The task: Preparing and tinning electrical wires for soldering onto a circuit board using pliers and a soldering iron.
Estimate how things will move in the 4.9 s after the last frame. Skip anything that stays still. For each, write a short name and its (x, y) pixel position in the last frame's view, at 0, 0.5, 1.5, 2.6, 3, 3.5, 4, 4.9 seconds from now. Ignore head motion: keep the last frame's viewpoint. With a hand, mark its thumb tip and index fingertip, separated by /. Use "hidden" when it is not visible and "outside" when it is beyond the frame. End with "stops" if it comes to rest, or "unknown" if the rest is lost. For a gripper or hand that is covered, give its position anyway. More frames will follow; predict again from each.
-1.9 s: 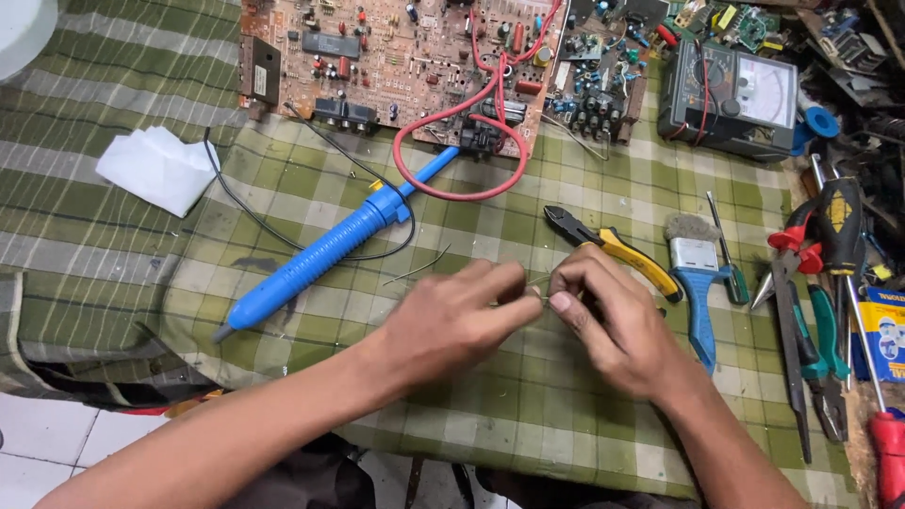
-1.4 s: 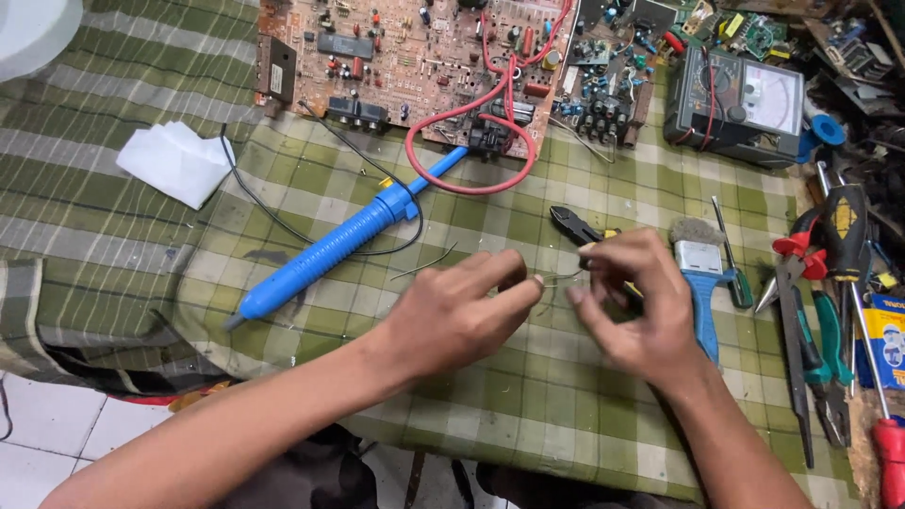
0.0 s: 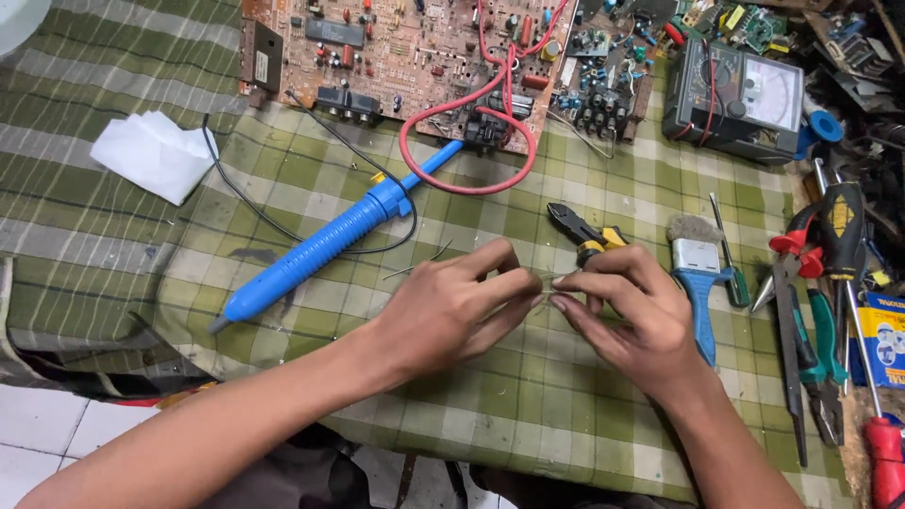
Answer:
large tan circuit board with red cable: (400, 54) (400, 54) (400, 54) (400, 54) (400, 54) (400, 54) (400, 54) (404, 7)
grey analog multimeter: (735, 100) (735, 100) (735, 100) (735, 100) (735, 100) (716, 105) (728, 107) (728, 107)
left hand: (528, 296)/(531, 294) (541, 298)/(530, 296) (539, 294)/(551, 297) (505, 288)/(560, 267) (511, 284)/(545, 257) (508, 287)/(539, 264) (512, 293)/(524, 285) (486, 285)/(523, 273)
right hand: (567, 288)/(562, 282) (565, 297)/(563, 294) (598, 286)/(605, 256) (759, 201)/(783, 172) (778, 178)/(810, 138) (761, 149)/(773, 138) (657, 133)/(687, 82) (483, 70)/outside

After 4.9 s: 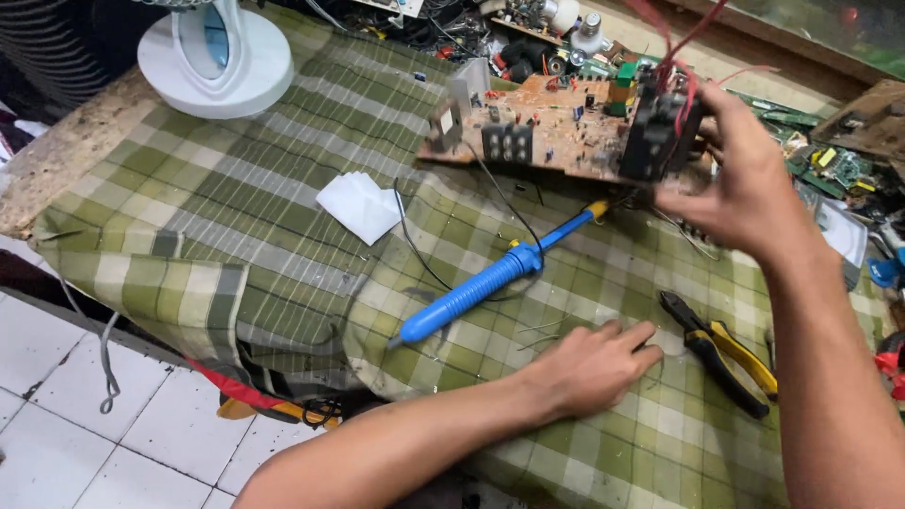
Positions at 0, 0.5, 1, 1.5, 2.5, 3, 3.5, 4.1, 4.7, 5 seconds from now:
blue solder spool: outside outside outside outside outside outside (823, 434) (674, 342) (647, 350) (640, 344)
large tan circuit board with red cable: (566, 124) (575, 89) (547, 153) stops
left hand: (617, 357)/(649, 352) (620, 356)/(648, 349) (642, 372)/(643, 363) (648, 361)/(666, 356) (667, 365)/(676, 353) (674, 373)/(678, 359) (779, 446)/(776, 401) (662, 376)/(665, 314) (643, 379)/(639, 325) (645, 371)/(644, 319)
right hand: (660, 192)/(692, 75) (670, 133)/(708, 54) (675, 271)/(703, 214) (896, 379)/outside outside outside (862, 460)/(859, 444) (682, 356)/(712, 309) (685, 357)/(682, 343) (680, 359)/(682, 356)

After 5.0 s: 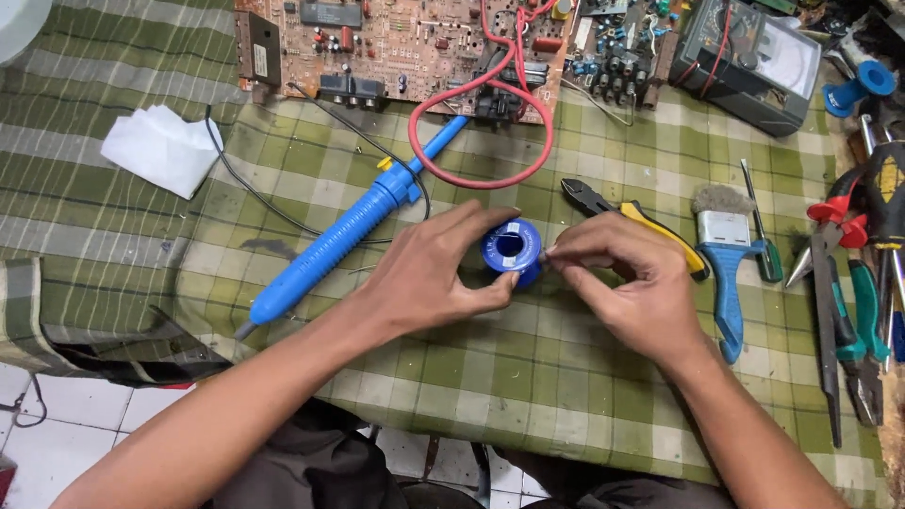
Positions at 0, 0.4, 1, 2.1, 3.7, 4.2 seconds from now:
short thin wire: hidden hidden hidden (556, 292) hidden (538, 256)
blue solder spool: (512, 250) (516, 271) stops
orange-handled soldering iron: outside outside outside outside (885, 157) (725, 244)
left hand: (514, 283)/(516, 219) (513, 308)/(532, 238) (538, 315)/(524, 221) (542, 303)/(545, 282) (519, 270)/(512, 261) (522, 268)/(516, 261)
right hand: (557, 259)/(555, 257) (571, 248)/(571, 235) (560, 265)/(555, 256) (568, 289)/(573, 284) (896, 207)/(857, 186) (800, 230)/(802, 230)

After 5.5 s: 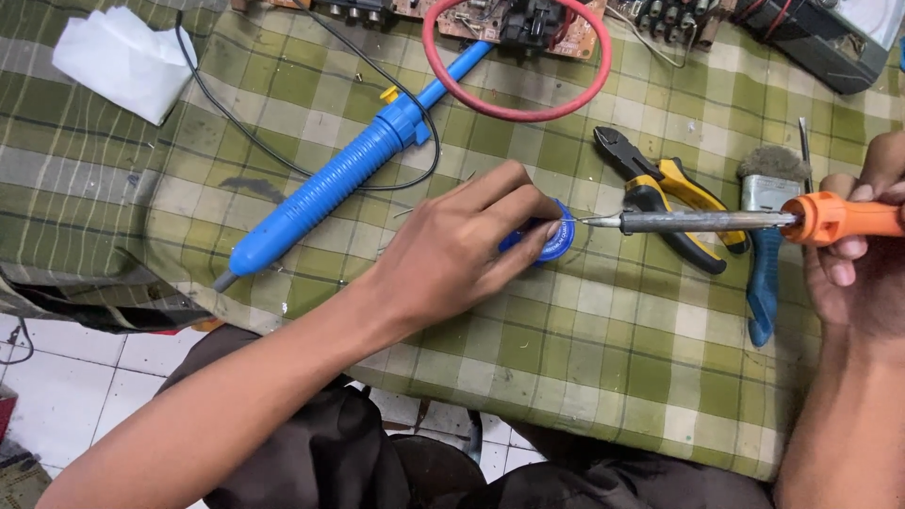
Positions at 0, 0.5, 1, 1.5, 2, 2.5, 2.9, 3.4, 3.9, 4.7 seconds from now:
right hand: outside/(883, 201) (904, 194)/(887, 202) (898, 195)/(881, 203) (895, 200)/(881, 202) (897, 204)/(884, 201) (897, 206)/(877, 201) (886, 204)/(872, 205) stops

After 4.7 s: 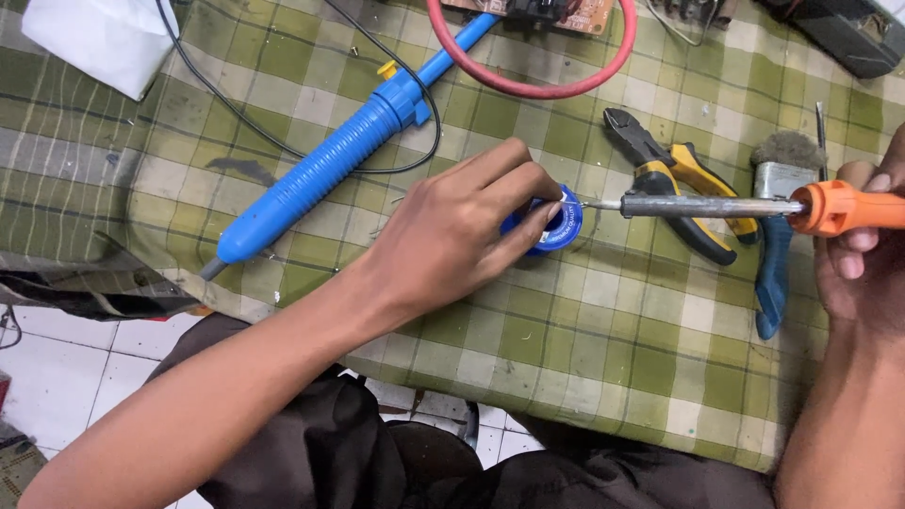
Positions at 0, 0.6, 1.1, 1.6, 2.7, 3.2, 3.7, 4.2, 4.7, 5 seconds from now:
right hand: outside/(890, 189) outside/(900, 192) (903, 197)/(891, 194) outside/(884, 197) outside/(889, 209) (903, 210)/(883, 217) (901, 199)/(882, 194) stops

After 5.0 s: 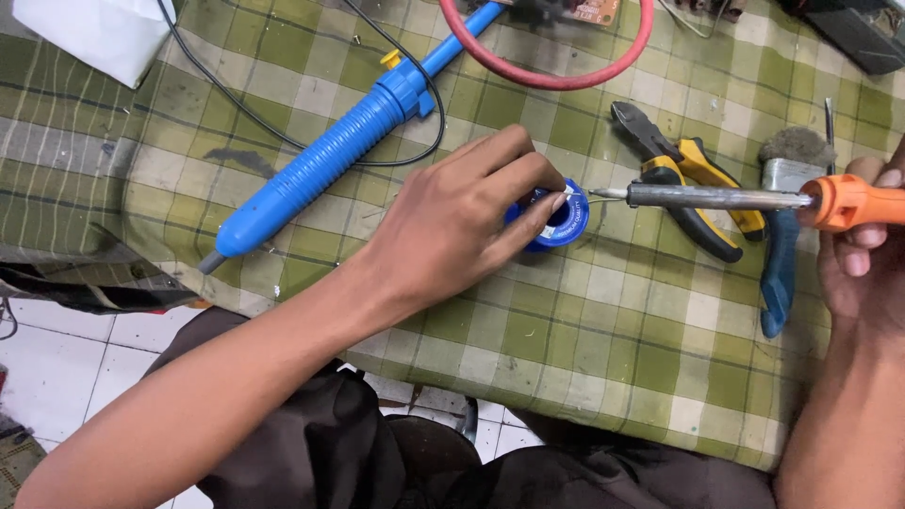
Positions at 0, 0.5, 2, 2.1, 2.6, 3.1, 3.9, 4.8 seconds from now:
short thin wire: (574, 194) (573, 194) hidden hidden hidden (564, 154) (559, 153) (531, 138)
orange-handled soldering iron: (812, 201) (807, 203) outside outside outside outside outside outside
left hand: (557, 199)/(540, 188) (556, 201)/(539, 189) (555, 186)/(549, 175) (557, 179)/(553, 170) (556, 175)/(565, 156) (555, 173)/(551, 150) (537, 175)/(554, 138) (521, 163)/(540, 121)
right hand: outside/(889, 189) outside/(891, 185) outside outside outside outside (847, 118)/(874, 49) (579, 248)/(588, 163)

